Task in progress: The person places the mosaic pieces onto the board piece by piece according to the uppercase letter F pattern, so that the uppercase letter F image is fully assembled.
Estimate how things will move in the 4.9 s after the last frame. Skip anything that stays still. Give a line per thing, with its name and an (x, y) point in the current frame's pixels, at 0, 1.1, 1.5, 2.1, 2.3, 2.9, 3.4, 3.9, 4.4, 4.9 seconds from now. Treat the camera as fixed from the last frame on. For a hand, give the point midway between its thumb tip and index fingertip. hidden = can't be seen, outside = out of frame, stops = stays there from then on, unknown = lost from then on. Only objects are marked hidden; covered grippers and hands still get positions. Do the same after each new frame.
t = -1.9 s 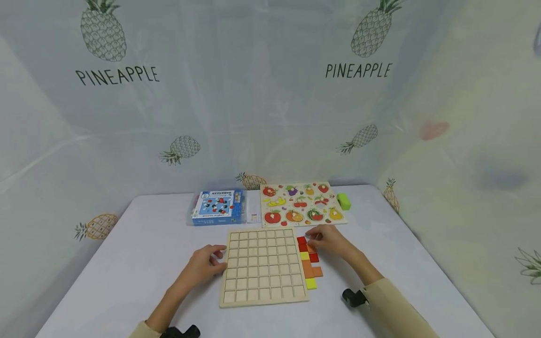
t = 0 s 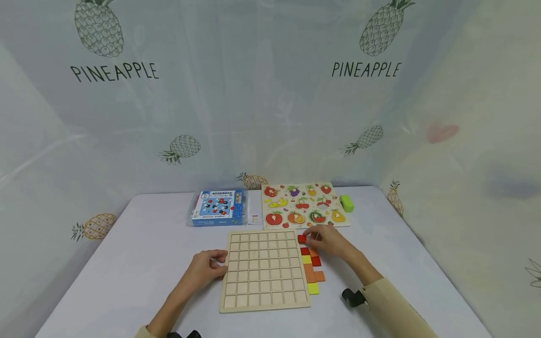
red square tile: (302, 238) (280, 242) (273, 245) stops
right hand: (306, 242) (284, 246) (277, 248) (276, 248) (279, 247) (305, 253) (308, 256) (308, 257) (307, 255) (299, 251)

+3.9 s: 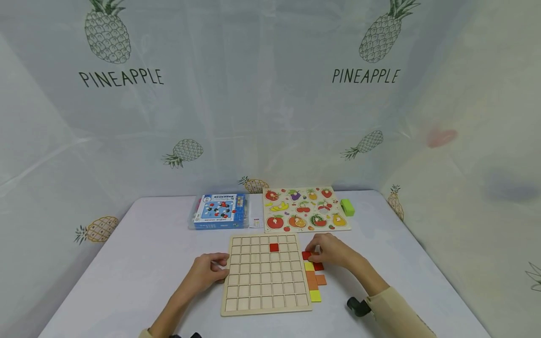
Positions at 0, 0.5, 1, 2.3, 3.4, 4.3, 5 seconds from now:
red square tile: (307, 254) (306, 252) (298, 248) (265, 248) stops
right hand: (309, 260) (308, 258) (300, 254) (265, 252) (284, 252) (318, 270) (321, 271)

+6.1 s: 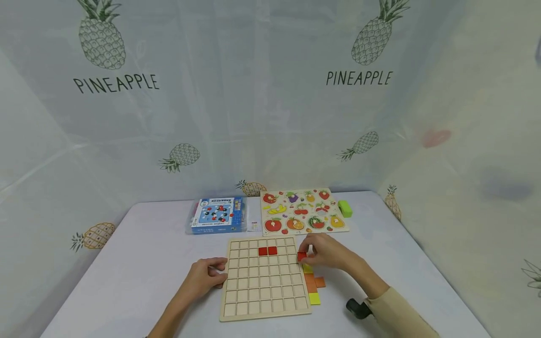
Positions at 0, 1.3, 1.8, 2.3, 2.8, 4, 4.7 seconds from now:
red square tile: (302, 256) (254, 249) stops
orange square tile: (313, 257) (313, 257) (313, 257) (313, 257) (313, 257) (312, 255) (286, 253)
right hand: (302, 262) (254, 254) (252, 255) (277, 248) (310, 258) (316, 260) (287, 260)

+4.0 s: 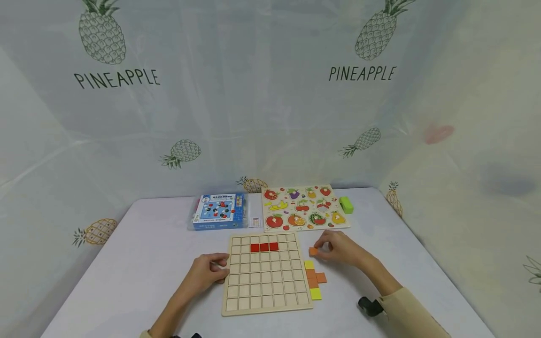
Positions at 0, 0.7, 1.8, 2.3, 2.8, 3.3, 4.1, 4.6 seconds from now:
orange square tile: (314, 252) (287, 250) (255, 257) stops
right hand: (318, 256) (289, 257) (256, 261) (258, 260) (295, 264) (321, 280) (324, 283) (322, 278)

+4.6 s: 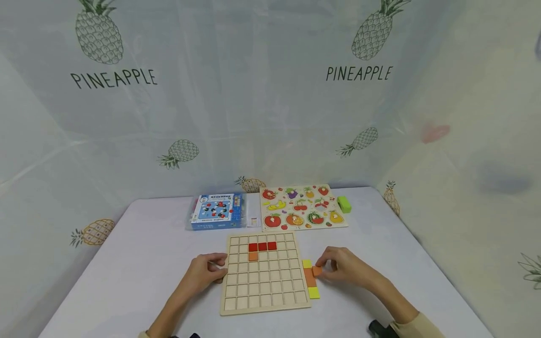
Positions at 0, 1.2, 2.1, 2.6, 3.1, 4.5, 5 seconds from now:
orange square tile: (317, 271) (264, 266) (252, 265) stops
right hand: (319, 277) (264, 270) (253, 270) (259, 267) (300, 271) (315, 276) (318, 276)

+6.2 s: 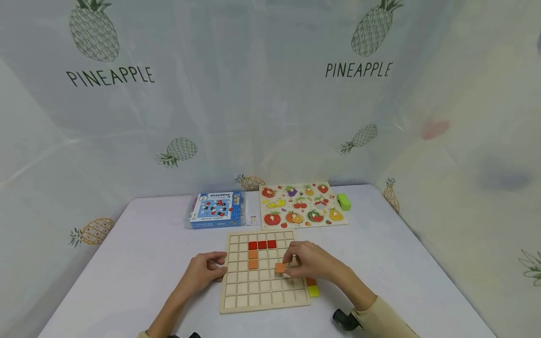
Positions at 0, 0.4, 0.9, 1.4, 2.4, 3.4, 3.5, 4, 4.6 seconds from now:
orange square tile: (281, 268) (261, 275) (253, 275) stops
orange square tile: (311, 281) (311, 281) (311, 281) (311, 281) (311, 281) (311, 279) (311, 279) (312, 279) (303, 274)
right hand: (286, 273) (268, 280) (258, 280) (259, 280) (302, 277) (318, 285) (318, 285) (318, 284) (308, 279)

